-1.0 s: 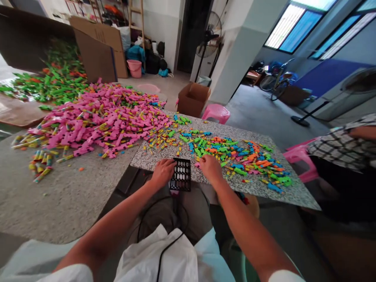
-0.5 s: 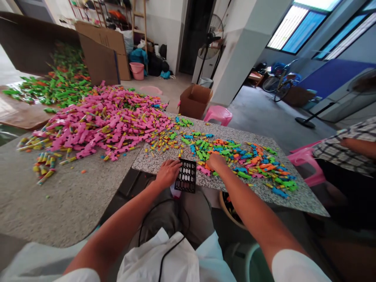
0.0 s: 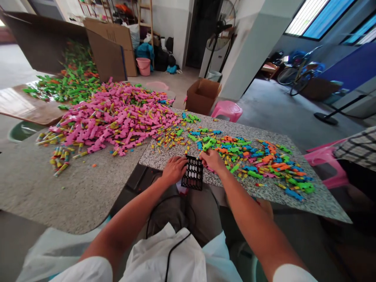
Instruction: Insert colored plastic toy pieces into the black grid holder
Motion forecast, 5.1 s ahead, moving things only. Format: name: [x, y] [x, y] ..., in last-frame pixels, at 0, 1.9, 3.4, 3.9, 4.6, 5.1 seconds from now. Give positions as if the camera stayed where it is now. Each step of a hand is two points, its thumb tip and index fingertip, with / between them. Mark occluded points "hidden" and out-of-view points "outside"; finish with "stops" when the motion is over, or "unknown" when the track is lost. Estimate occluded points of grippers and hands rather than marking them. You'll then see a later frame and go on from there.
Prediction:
black grid holder: [193, 172] [184, 169] [184, 171] [183, 170] [186, 167] [186, 166]
green toy piece: hidden [199, 145] [185, 149] [182, 149] [182, 146] [182, 146]
left hand: [187, 167]/[190, 161] [178, 163]/[181, 158] [180, 153]/[179, 150] [180, 153]/[179, 153] [182, 164]/[182, 162] [180, 162]/[181, 159]
right hand: [202, 153]/[202, 158] [208, 147]/[201, 145] [183, 158]/[183, 157] [181, 159]/[180, 158] [219, 165]/[218, 164] [206, 156]/[204, 157]

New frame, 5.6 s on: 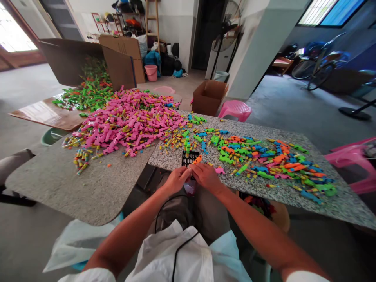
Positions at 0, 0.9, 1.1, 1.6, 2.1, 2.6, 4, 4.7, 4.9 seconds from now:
black grid holder: [190, 161] [191, 167] stops
orange toy piece: [198, 160] [194, 143] [194, 143] [194, 143] [197, 143] [196, 142] [192, 142] stops
left hand: [191, 169]/[189, 178] [186, 167]/[187, 161] stops
right hand: [192, 170]/[188, 166] [191, 151]/[191, 154] [191, 153]/[190, 156] [192, 154]/[189, 156] [194, 154]/[193, 156] [193, 155]/[192, 157] [240, 157]/[239, 157] [192, 158]/[191, 159] [191, 157]/[191, 160]

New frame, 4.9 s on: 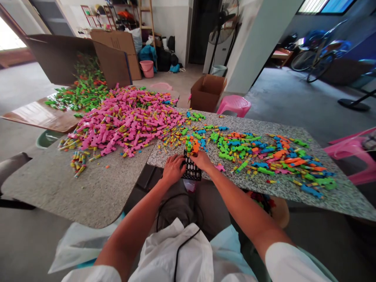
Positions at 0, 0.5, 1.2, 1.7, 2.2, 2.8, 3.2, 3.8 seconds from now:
green toy piece: hidden hidden hidden hidden hidden hidden [218, 136] [198, 153]
right hand: [190, 156]/[190, 159] [194, 153]/[195, 155] [191, 155]/[191, 158] [189, 155]/[190, 156] [224, 146]/[224, 147] [223, 137]/[220, 135] [218, 140]/[218, 139] [189, 158]/[190, 158]

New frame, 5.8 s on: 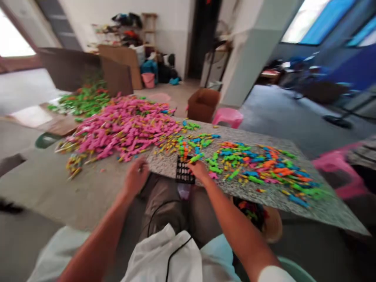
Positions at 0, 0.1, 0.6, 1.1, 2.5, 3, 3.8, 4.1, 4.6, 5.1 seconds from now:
green toy piece: [195, 158] [191, 160] [183, 161] [182, 157] [183, 154] stops
left hand: [153, 161]/[150, 156] [159, 175]/[161, 170] [177, 172]/[178, 164] [177, 172]/[179, 164] [174, 171]/[177, 164] stops
right hand: [187, 164]/[186, 165] [187, 165]/[185, 165] [184, 167]/[185, 168] [183, 166]/[185, 167] [212, 144]/[211, 139] [213, 145]/[212, 144] [186, 170]/[187, 170] [187, 170]/[187, 171] [193, 167]/[190, 166] [211, 163]/[208, 162]

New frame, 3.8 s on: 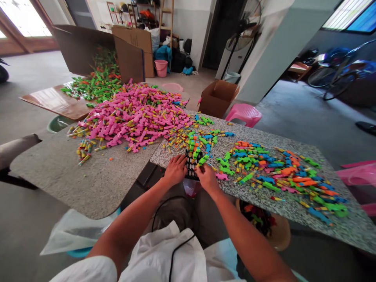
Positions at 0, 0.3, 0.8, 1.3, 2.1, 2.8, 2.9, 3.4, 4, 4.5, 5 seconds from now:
black grid holder: [193, 166] [194, 166] [193, 166] [194, 165] [194, 165] [194, 166] [195, 166] [191, 167] [187, 174] stops
green toy piece: hidden hidden hidden hidden [231, 151] [205, 168] [204, 167] [195, 177] stops
pink toy piece: hidden hidden hidden hidden hidden hidden hidden hidden [190, 117] [201, 122] [202, 127]
left hand: [186, 166]/[188, 158] [186, 166]/[189, 159] [185, 165]/[189, 158] [185, 165]/[189, 157] [186, 166]/[189, 158] [186, 166]/[189, 158] [186, 165]/[189, 158] [181, 166]/[187, 159] [175, 172]/[184, 163] stops
right hand: [197, 167]/[197, 167] [198, 168]/[197, 169] [205, 165]/[201, 164] [224, 163]/[220, 162] [226, 152]/[226, 152] [200, 176]/[200, 176] [200, 176]/[199, 176] [221, 149]/[219, 147] [189, 127]/[185, 123] [199, 134]/[197, 135] [201, 135]/[201, 135]

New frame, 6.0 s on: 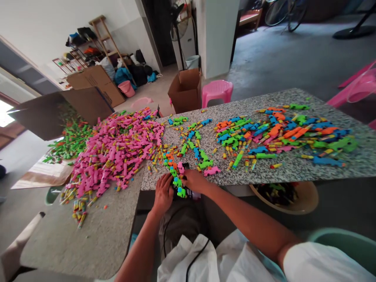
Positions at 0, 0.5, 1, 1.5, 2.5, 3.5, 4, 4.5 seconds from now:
black grid holder: [183, 182] [183, 188] [183, 185] [180, 186] [173, 182] stops
pink toy piece: [181, 168] [166, 172] stops
pink toy piece: [212, 170] [212, 170] [212, 170] [212, 170] [179, 146] [174, 174] [175, 179] [175, 179]
left hand: [169, 187]/[173, 177] [171, 187]/[174, 178] [179, 183]/[179, 179] [176, 184]/[177, 182] [169, 183]/[170, 180] stops
right hand: [182, 179]/[183, 181] [184, 182]/[182, 182] [186, 183]/[179, 181] [184, 183]/[180, 183] [171, 156]/[176, 160] [179, 184]/[177, 184] [182, 177]/[179, 180] [157, 139]/[161, 138]

